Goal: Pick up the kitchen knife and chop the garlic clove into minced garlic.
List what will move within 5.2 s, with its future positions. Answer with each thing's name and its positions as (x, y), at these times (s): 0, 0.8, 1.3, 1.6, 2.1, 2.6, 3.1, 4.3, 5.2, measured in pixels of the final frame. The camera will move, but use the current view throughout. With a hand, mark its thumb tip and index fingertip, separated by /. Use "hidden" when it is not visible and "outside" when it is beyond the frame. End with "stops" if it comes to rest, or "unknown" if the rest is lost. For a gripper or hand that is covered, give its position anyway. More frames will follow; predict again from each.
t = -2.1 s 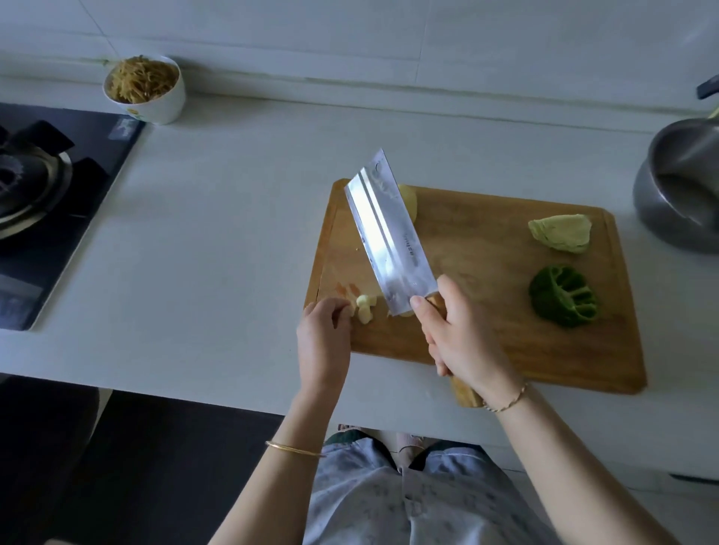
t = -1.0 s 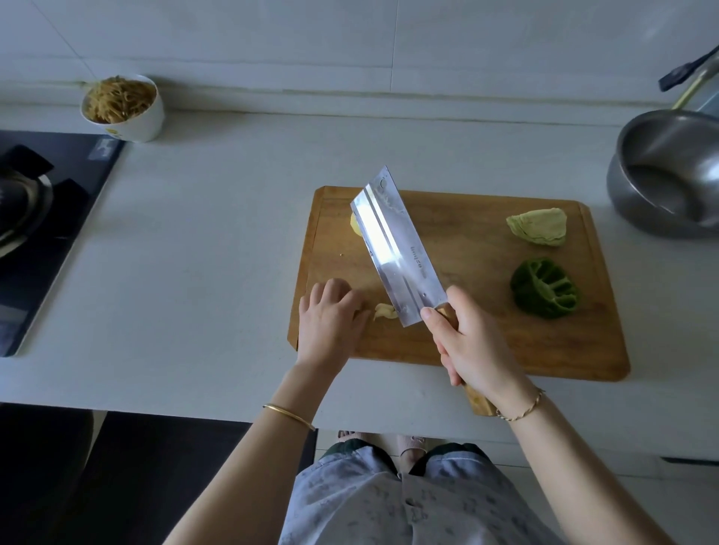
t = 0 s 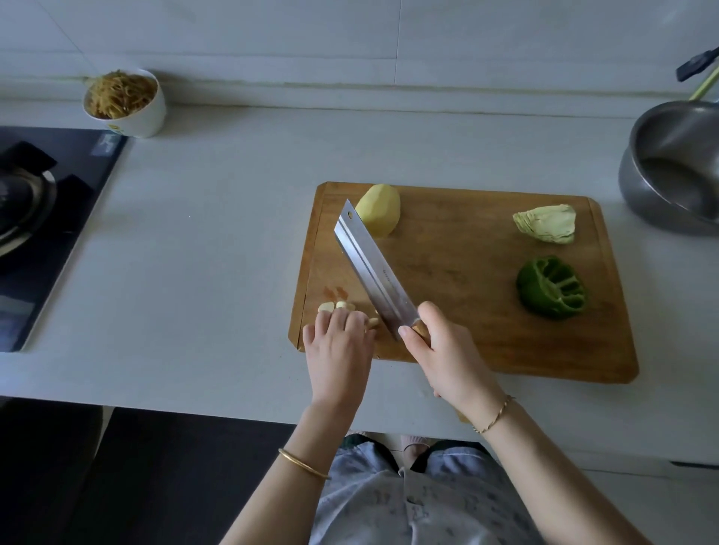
cleaver with wooden handle: (382, 281) (381, 278) (367, 265) (380, 268) (376, 276) (366, 270) (378, 269) (366, 266) (376, 275)
right hand: (401, 326)/(417, 333) (399, 323)/(414, 329) (381, 307)/(396, 313) (396, 318)/(416, 331) (394, 323)/(414, 338) (387, 314)/(405, 323) (396, 314)/(419, 331) (382, 305)/(397, 316) (393, 319)/(413, 336)

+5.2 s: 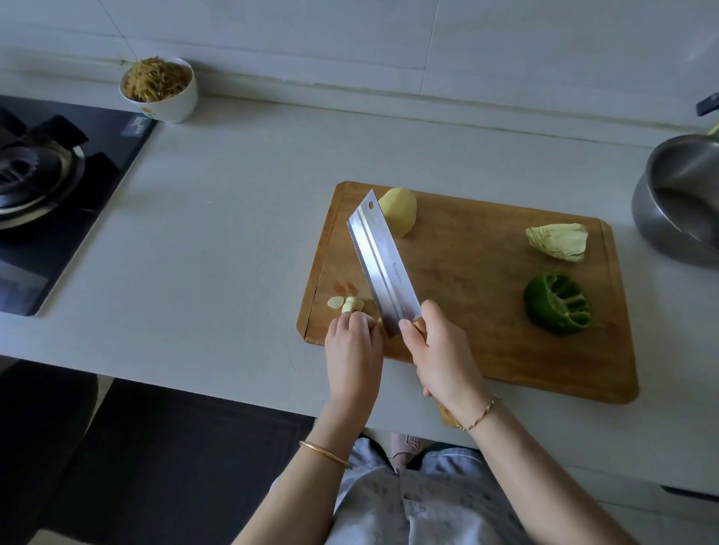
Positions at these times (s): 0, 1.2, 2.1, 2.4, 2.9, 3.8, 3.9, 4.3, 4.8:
cleaver with wooden handle: (389, 273) (373, 265) (382, 258) (388, 253) (393, 250) (402, 271) (402, 273) (392, 274) (412, 263)
garlic pieces: (357, 309) (355, 308) (355, 305) (352, 306) (392, 313) (354, 308) (353, 309) (350, 306) (396, 308)
left hand: (368, 325)/(371, 335) (368, 320)/(370, 333) (361, 319)/(360, 328) (354, 325)/(356, 324) (333, 266)/(383, 273) (324, 274)/(348, 277) (323, 275)/(348, 278) (314, 315)/(323, 282) (388, 323)/(382, 305)
right hand: (402, 317)/(420, 335) (385, 310)/(399, 321) (393, 298)/(405, 314) (401, 293)/(413, 312) (404, 288)/(410, 305) (414, 316)/(436, 336) (411, 318)/(433, 335) (401, 320)/(415, 326) (424, 313)/(445, 327)

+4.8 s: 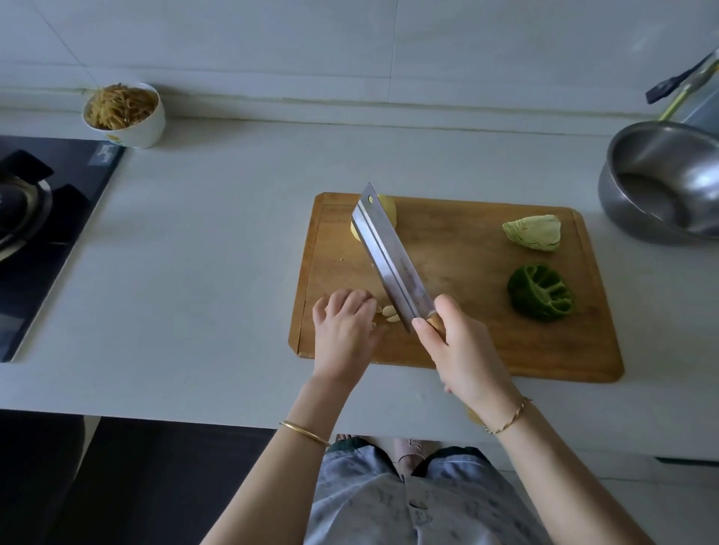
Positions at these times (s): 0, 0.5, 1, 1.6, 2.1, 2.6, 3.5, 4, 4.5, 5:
cleaver with wooden handle: (398, 269) (407, 265) (416, 265) (388, 277) (387, 278) (377, 275) (383, 277) (374, 273) (386, 269) (381, 277)
left hand: (380, 329)/(373, 311) (350, 317)/(351, 316) (395, 325)/(386, 317) (377, 325)/(372, 318) (380, 322)/(373, 319) (375, 325)/(373, 319) (377, 327)/(372, 319) stops
right hand: (415, 316)/(436, 328) (424, 315)/(445, 330) (437, 315)/(464, 329) (409, 321)/(433, 330) (408, 321)/(426, 330) (399, 319)/(415, 324) (403, 321)/(425, 331) (395, 312)/(412, 320) (404, 313)/(425, 328) (401, 318)/(418, 329)

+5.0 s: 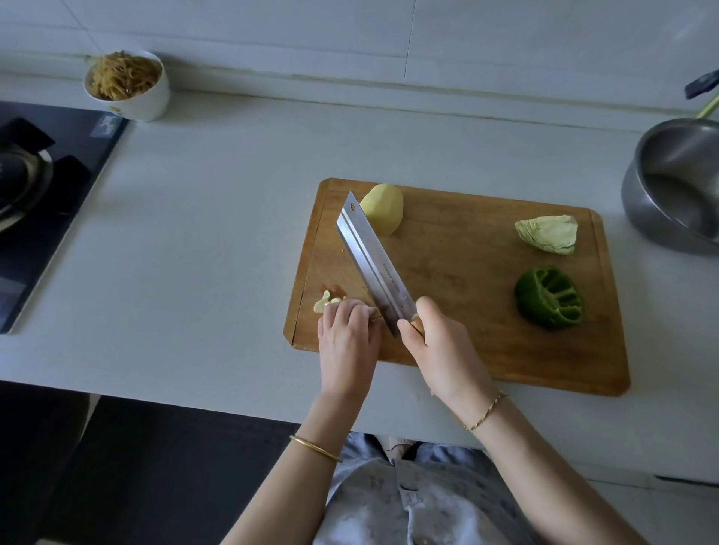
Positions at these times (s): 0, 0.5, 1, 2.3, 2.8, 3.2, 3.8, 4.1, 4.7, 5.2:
cleaver with wooden handle: (381, 273) (382, 274) (380, 260) (370, 269) (384, 266) (379, 272) (371, 270) (367, 265) (405, 258) (409, 253)
garlic pieces: (373, 314) (375, 314) (374, 314) (353, 304) (353, 304) (352, 305) (350, 304) (350, 304) (371, 317) (368, 297)
left hand: (371, 326)/(369, 319) (371, 325)/(369, 319) (374, 318)/(371, 320) (371, 322)/(369, 320) (367, 321)/(367, 321) (367, 322)/(367, 321) (368, 323)/(368, 321) (366, 318)/(367, 320) (343, 278)/(356, 275) (347, 272)/(387, 283)
right hand: (399, 318)/(416, 329) (399, 319)/(414, 328) (397, 303)/(415, 320) (390, 313)/(405, 322) (400, 309)/(416, 325) (399, 315)/(422, 334) (390, 316)/(410, 327) (384, 311)/(399, 319) (417, 299)/(437, 320) (419, 295)/(430, 313)

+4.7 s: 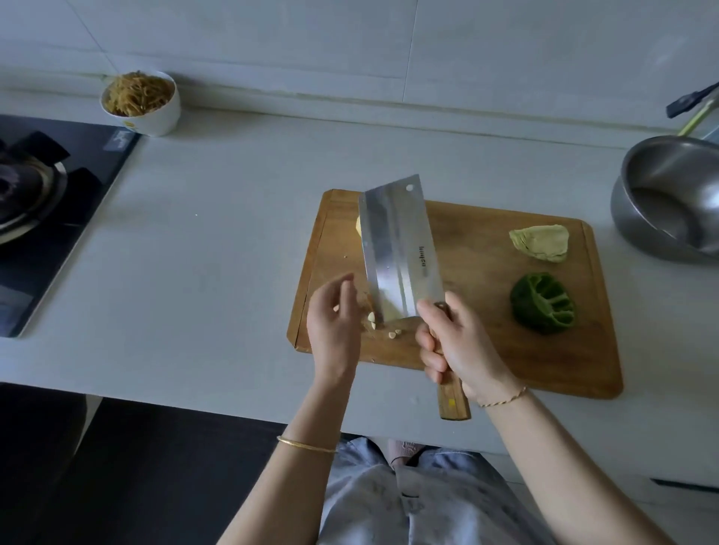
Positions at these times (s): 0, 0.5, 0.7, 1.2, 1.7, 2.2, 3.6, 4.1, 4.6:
cleaver with wooden handle: (404, 263) (409, 258) (428, 252) (389, 286) (369, 280) (382, 284) (362, 287) (367, 274) (382, 259)
garlic pieces: (372, 320) (369, 301) (351, 307) (343, 312) (343, 312) (343, 312) (347, 308) (347, 304) (352, 318)
left hand: (346, 282)/(358, 280) (349, 277)/(387, 287) (330, 274)/(363, 285) (306, 280)/(334, 279) (303, 280)/(328, 275) (308, 292)/(321, 280) (356, 341)/(350, 332) (357, 328)/(352, 326) (346, 293)/(339, 299)
right hand: (417, 302)/(435, 322) (418, 298)/(429, 316) (436, 297)/(452, 318) (423, 339)/(440, 342) (398, 341)/(414, 344) (406, 340)/(426, 349) (370, 339)/(383, 349) (382, 324)/(398, 333) (400, 313)/(422, 329)

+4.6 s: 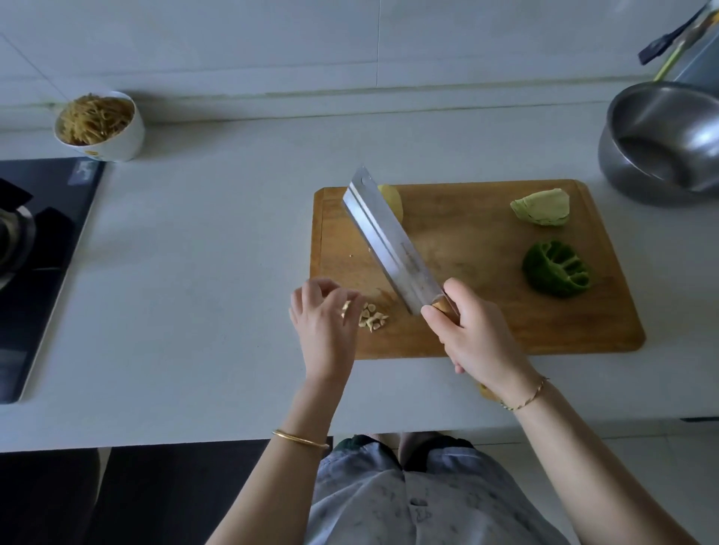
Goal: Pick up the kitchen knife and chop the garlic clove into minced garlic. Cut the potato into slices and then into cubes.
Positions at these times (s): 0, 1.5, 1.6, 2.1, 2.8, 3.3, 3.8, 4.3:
cleaver with wooden handle: (398, 253) (442, 182) (441, 182) (434, 186) (427, 181) (445, 168) (469, 180) (473, 185)
peeled potato: (391, 202) (403, 221) (403, 221) (402, 222) (403, 222) (409, 218) (432, 218) (435, 220)
left hand: (363, 293)/(356, 300) (410, 235)/(383, 210) (408, 233)/(382, 210) (407, 232)/(379, 212) (406, 232)/(379, 211) (410, 234)/(383, 209) (434, 232)/(412, 206) (432, 235)/(413, 206)
right hand: (426, 305)/(452, 318) (459, 224)/(481, 236) (456, 224)/(480, 234) (449, 221)/(469, 232) (445, 221)/(460, 229) (456, 214)/(484, 224) (484, 219)/(507, 231) (483, 223)/(498, 235)

